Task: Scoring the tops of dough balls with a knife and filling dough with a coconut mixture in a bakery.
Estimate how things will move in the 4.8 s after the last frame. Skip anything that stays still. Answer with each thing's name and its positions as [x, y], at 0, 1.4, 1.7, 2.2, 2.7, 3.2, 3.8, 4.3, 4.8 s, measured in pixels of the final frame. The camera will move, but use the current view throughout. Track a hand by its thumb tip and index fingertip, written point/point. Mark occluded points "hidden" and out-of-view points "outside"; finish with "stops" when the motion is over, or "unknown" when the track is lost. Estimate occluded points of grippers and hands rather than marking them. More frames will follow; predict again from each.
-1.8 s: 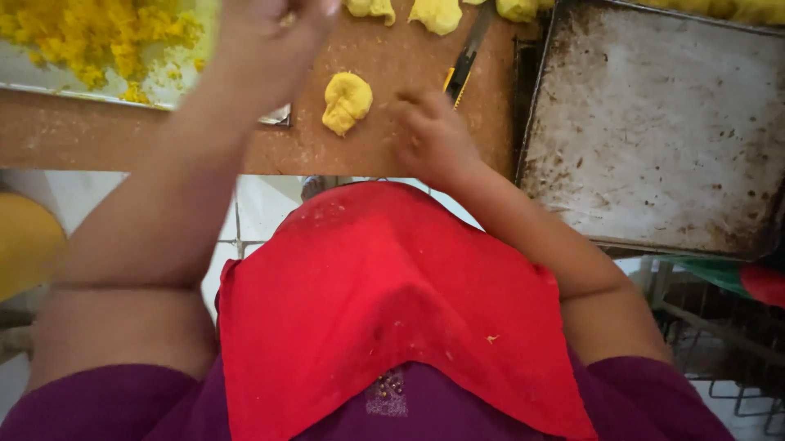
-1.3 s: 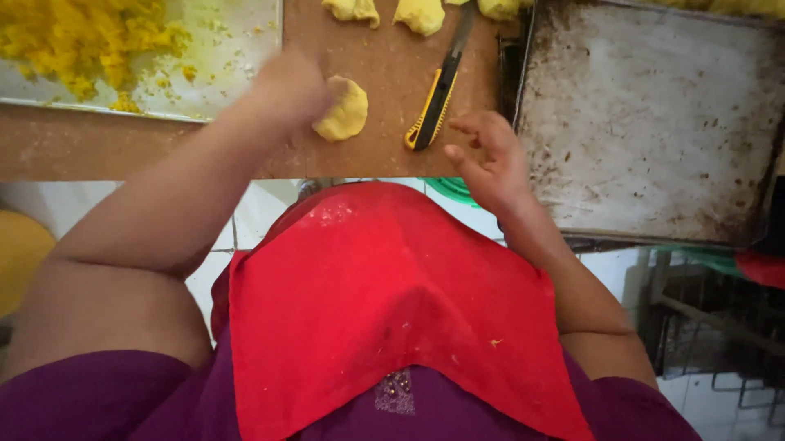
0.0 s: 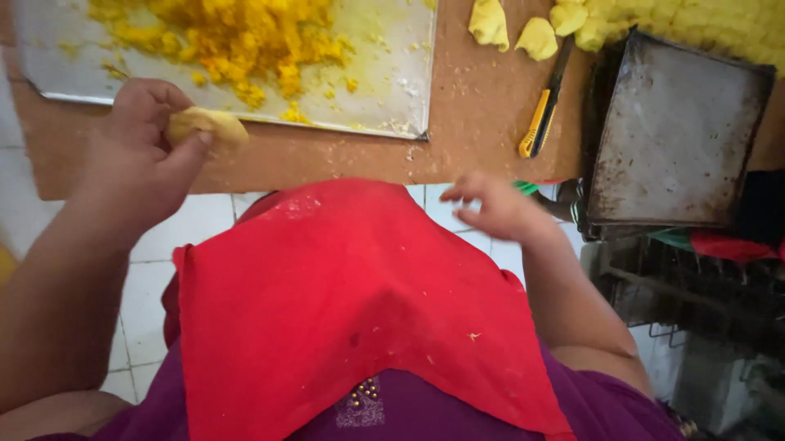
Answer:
yellow dough piece: [208, 127] [148, 131] [171, 142] [176, 143] [183, 136] [186, 140] [188, 139] [182, 143] [195, 142]
clump of orange coconut filling: hidden hidden hidden [398, 63] [400, 86] [396, 87] [384, 85] [364, 86] [373, 93]
left hand: [201, 139]/[181, 103] [166, 140]/[170, 116] [181, 147]/[188, 121] [182, 150]/[185, 129] [184, 147]/[192, 124] [188, 148]/[196, 127] [185, 145]/[192, 120] [185, 148]/[194, 128] [195, 151]/[206, 131]
right hand: [453, 217]/[444, 207] [345, 60]/[333, 25] [360, 55]/[331, 33] [412, 73]/[403, 50] [408, 102]/[405, 81] [412, 101]/[394, 87] [392, 95]/[391, 76] [354, 122]/[352, 91] [374, 120]/[366, 96]

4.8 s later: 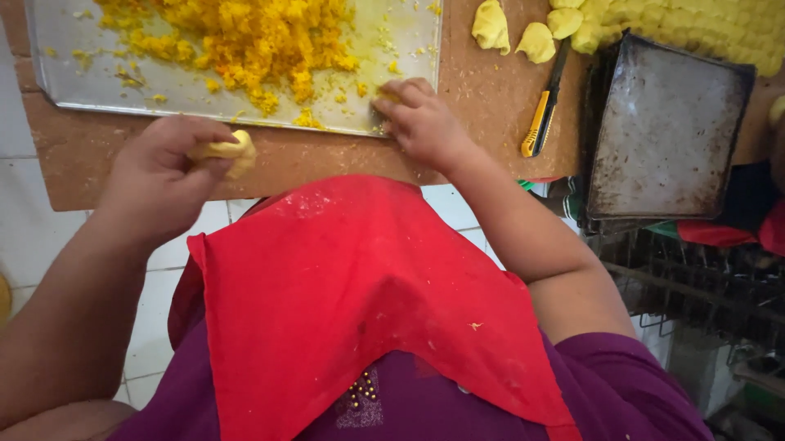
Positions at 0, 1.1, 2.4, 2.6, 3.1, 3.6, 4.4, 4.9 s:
yellow dough piece: [228, 151] [354, 86] [464, 112] [478, 129] [471, 141] [473, 136] [466, 141] [510, 157]
clump of orange coconut filling: [384, 98] [396, 79] hidden hidden hidden hidden hidden hidden
left hand: [220, 160]/[230, 139] [353, 105]/[348, 57] [478, 122]/[490, 111] [495, 142]/[488, 123] [474, 139]/[487, 128] [484, 141]/[483, 131] [481, 146]/[478, 115] [550, 178]/[558, 141]
right hand: [386, 124]/[377, 101] [398, 93]/[395, 51] [466, 124]/[476, 105] [490, 149]/[498, 129] [482, 145]/[485, 134] [490, 140]/[492, 134] [493, 159]/[498, 131] [520, 163]/[514, 141]

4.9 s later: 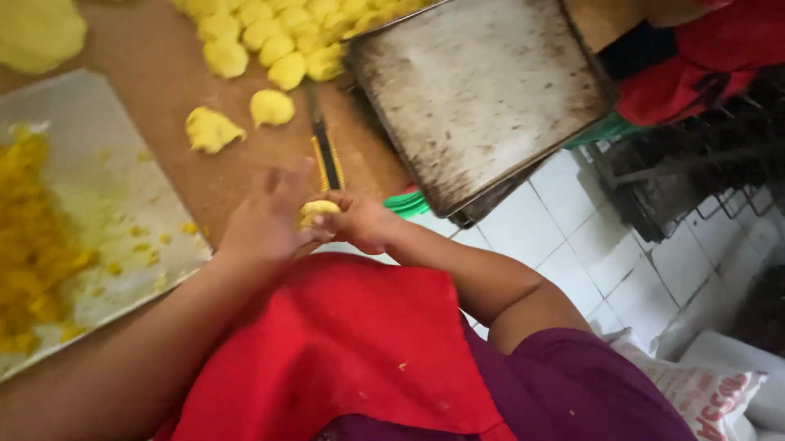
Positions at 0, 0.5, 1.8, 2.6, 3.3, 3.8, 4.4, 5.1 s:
yellow dough piece: [319, 214] outside hidden [519, 23] stops
yellow dough piece: [212, 129] [212, 129] [282, 240] [301, 241] outside outside [23, 436] outside
left hand: [320, 235]/[307, 195] [204, 256]/[163, 219] [282, 249]/[275, 214] [306, 251]/[294, 236] outside outside [37, 433]/[17, 430] outside
right hand: [314, 223]/[305, 202] outside [462, 257]/[463, 240] [329, 250]/[327, 229] [101, 238]/[75, 220] [88, 256]/[66, 246] [119, 299]/[96, 286] [106, 163]/[86, 166]

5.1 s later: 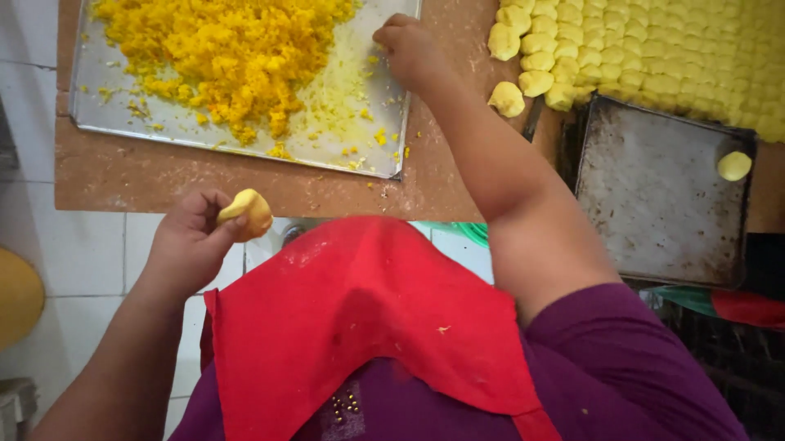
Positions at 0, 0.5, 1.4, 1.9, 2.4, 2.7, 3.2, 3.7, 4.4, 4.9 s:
yellow dough piece: [247, 213] [238, 218] [251, 214] [267, 187] [316, 121] [345, 110] [388, 135] [460, 172] stops
clump of orange coconut filling: hidden [362, 150] [366, 156] [368, 159] [319, 129] [347, 109] hidden hidden hidden hidden
left hand: [241, 218]/[231, 212] [233, 226]/[226, 217] [242, 219]/[233, 213] [253, 186]/[246, 167] [306, 114]/[308, 100] [336, 106]/[342, 86] [384, 128]/[395, 113] [456, 177]/[455, 166] [450, 161]/[468, 147] [456, 168]/[472, 162]
right hand: [388, 50]/[373, 41] [374, 151]/[369, 140] [352, 169]/[339, 161] [371, 174]/[369, 166] [331, 125]/[321, 116] [385, 124]/[376, 80] [395, 148]/[403, 133] [458, 192]/[469, 168] [464, 193]/[469, 177] [460, 189]/[465, 192]

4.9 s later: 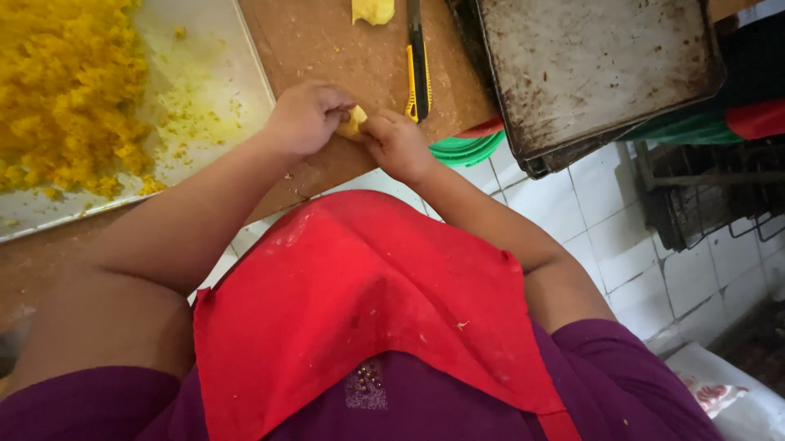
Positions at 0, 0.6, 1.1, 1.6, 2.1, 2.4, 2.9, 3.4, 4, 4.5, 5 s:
yellow dough piece: [352, 121] [354, 129] [462, 70] [680, 10] [682, 23] stops
yellow dough piece: [373, 10] [373, 10] [373, 10] [373, 10] [369, 14] [381, 59] [360, 151] [327, 163] [87, 237] [29, 244] [80, 146]
clump of orange coconut filling: hidden hidden hidden hidden hidden hidden hidden hidden hidden [87, 94] [56, 125]
left hand: [343, 115]/[357, 99] [348, 140]/[337, 120] [395, 98]/[383, 54] [319, 111]/[302, 75] [358, 13]/outside [376, 62]/[369, 46] [404, 130]/[399, 76] [315, 93]/[324, 118] [95, 247]/[74, 237] [20, 253]/[2, 238] [56, 154]/[46, 135]
right hand: [359, 135]/[366, 136] [380, 119]/[385, 87] [479, 71]/[467, 57] [671, 19]/[702, 0] [662, 97]/[684, 81] [612, 159]/[626, 145] [539, 168]/[553, 149] [332, 183]/[332, 154] [92, 116]/[76, 78] [87, 91]/[70, 82] [72, 132]/[37, 116]

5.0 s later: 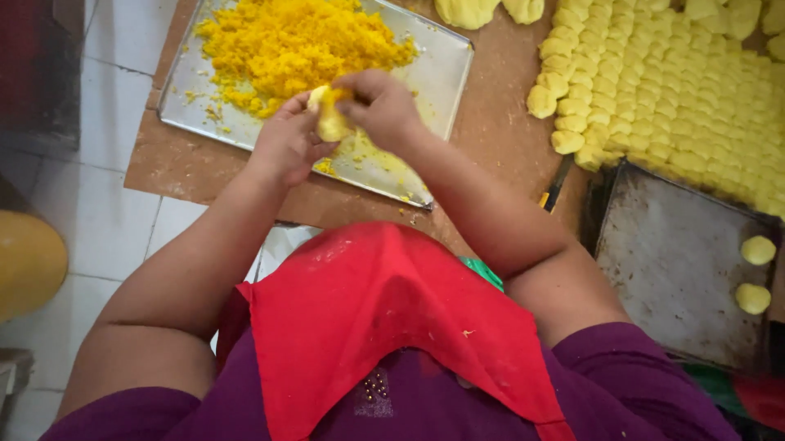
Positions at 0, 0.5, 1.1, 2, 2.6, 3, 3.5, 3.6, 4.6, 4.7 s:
yellow dough piece: [329, 113] [390, 125] [442, 162] [469, 207] [466, 216] [466, 214] [455, 220] [451, 232] [733, 333] [733, 333]
clump of orange coconut filling: [339, 96] [396, 126] [460, 162] hidden hidden hidden hidden hidden hidden hidden
left hand: [318, 108]/[318, 94] [384, 128]/[387, 106] [457, 177]/[457, 153] [488, 216]/[492, 201] [486, 211]/[496, 210] [488, 220]/[513, 208] [486, 232]/[489, 211] [501, 249]/[507, 228] [476, 193]/[483, 155] [474, 180]/[487, 146]
right hand: [342, 105]/[335, 84] [396, 155]/[408, 98] [466, 170]/[466, 167] [487, 226]/[497, 220] [494, 227]/[498, 225] [490, 221]/[498, 225] [528, 241]/[545, 226] [525, 248]/[538, 226] [783, 365]/outside outside

